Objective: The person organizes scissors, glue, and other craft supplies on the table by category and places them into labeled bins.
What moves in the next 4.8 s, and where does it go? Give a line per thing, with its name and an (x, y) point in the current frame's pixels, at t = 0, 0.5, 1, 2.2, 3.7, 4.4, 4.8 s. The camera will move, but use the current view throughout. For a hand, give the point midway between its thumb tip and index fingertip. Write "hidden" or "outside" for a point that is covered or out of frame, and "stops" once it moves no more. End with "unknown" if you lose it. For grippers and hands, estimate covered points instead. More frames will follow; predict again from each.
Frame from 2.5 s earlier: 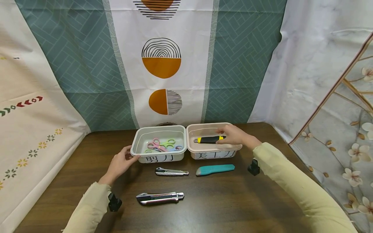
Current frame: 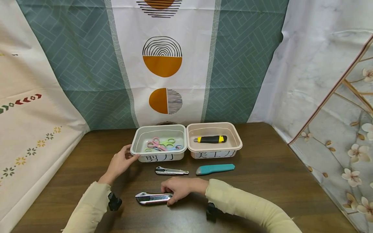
large black and chrome utility knife: (159, 198) (162, 197) (172, 192) (191, 158) (213, 133) (212, 139) (211, 141)
right hand: (164, 199) (169, 197) (179, 193) (197, 159) (220, 134) (218, 139) (219, 141)

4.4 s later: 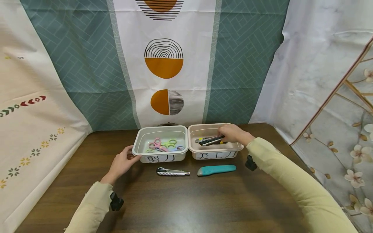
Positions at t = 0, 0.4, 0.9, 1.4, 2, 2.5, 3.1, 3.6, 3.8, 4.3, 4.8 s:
right hand: (219, 139) (220, 141) (219, 142) (219, 143) (219, 144) (220, 142) (222, 137) (225, 141) (223, 145) (218, 158) (218, 171)

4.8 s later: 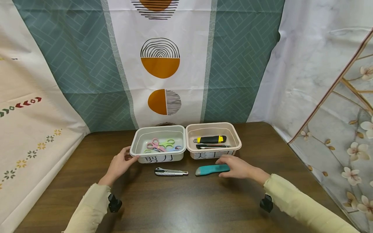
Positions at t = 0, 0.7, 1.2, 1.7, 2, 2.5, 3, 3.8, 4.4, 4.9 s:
teal utility knife: (214, 169) (214, 169) (214, 169) (214, 170) (214, 171) (214, 169) (214, 169) (211, 162) (209, 153) (211, 143)
right hand: (216, 170) (216, 170) (216, 171) (217, 172) (217, 172) (218, 170) (217, 170) (216, 164) (214, 154) (216, 144)

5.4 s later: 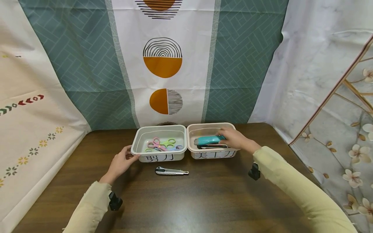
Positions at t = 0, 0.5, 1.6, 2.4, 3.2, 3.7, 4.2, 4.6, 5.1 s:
right hand: (216, 140) (216, 142) (214, 141) (213, 139) (201, 146) (189, 156) (180, 166) (176, 172) (176, 174)

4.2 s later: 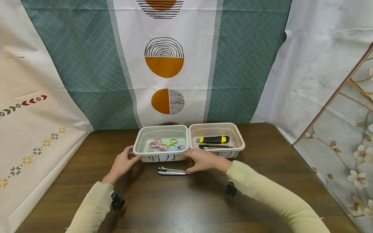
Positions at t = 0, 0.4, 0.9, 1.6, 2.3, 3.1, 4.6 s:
small silver utility knife: (173, 172) (173, 172) (173, 172) (172, 174) (174, 175) (181, 170) (203, 149)
right hand: (182, 166) (178, 172) (178, 175) (177, 174) (180, 173) (188, 168) (209, 149)

